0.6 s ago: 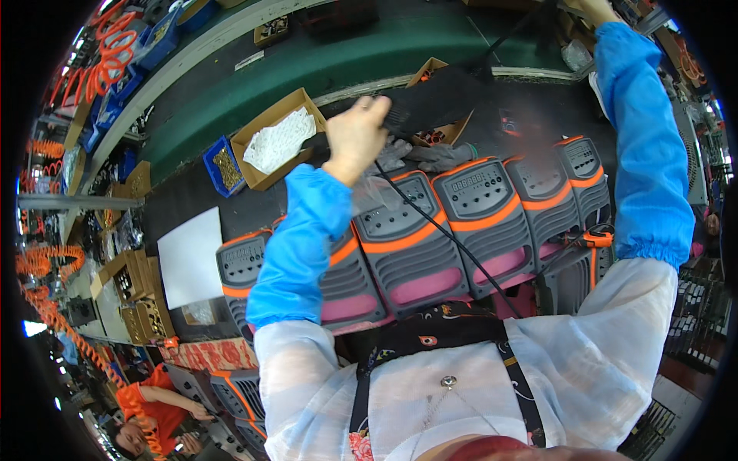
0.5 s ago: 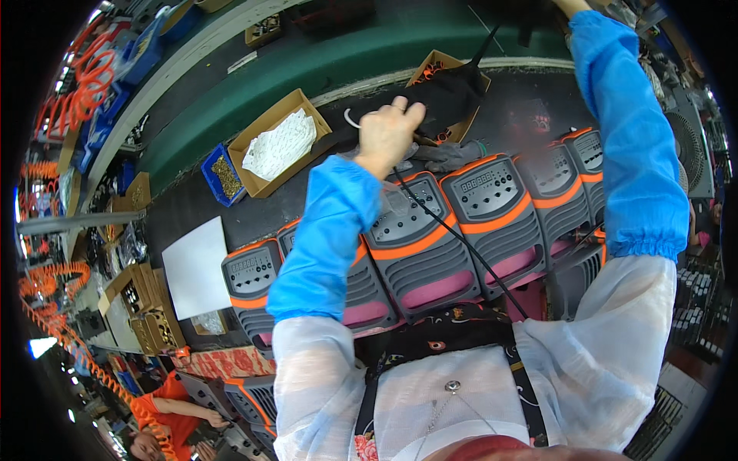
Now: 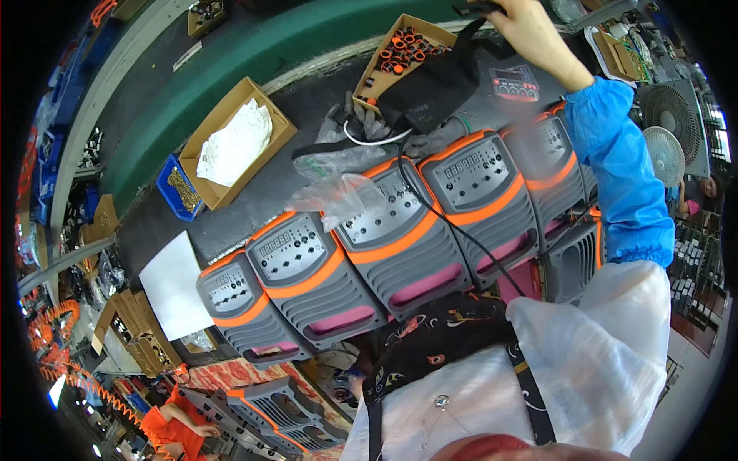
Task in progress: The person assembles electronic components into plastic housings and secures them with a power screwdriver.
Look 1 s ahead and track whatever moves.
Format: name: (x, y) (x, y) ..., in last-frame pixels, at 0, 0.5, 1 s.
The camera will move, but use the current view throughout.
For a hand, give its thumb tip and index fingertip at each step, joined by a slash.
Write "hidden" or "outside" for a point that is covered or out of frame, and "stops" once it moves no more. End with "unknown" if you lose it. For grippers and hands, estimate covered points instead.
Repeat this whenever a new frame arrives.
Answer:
black fabric bag with strap: (430, 92) (434, 115) (466, 116)
left hand: (336, 359)/(327, 350) (351, 361)/(342, 354) (326, 382)/(315, 377)
right hand: (490, 6)/outside (404, 41)/(396, 10) (409, 330)/(400, 319)

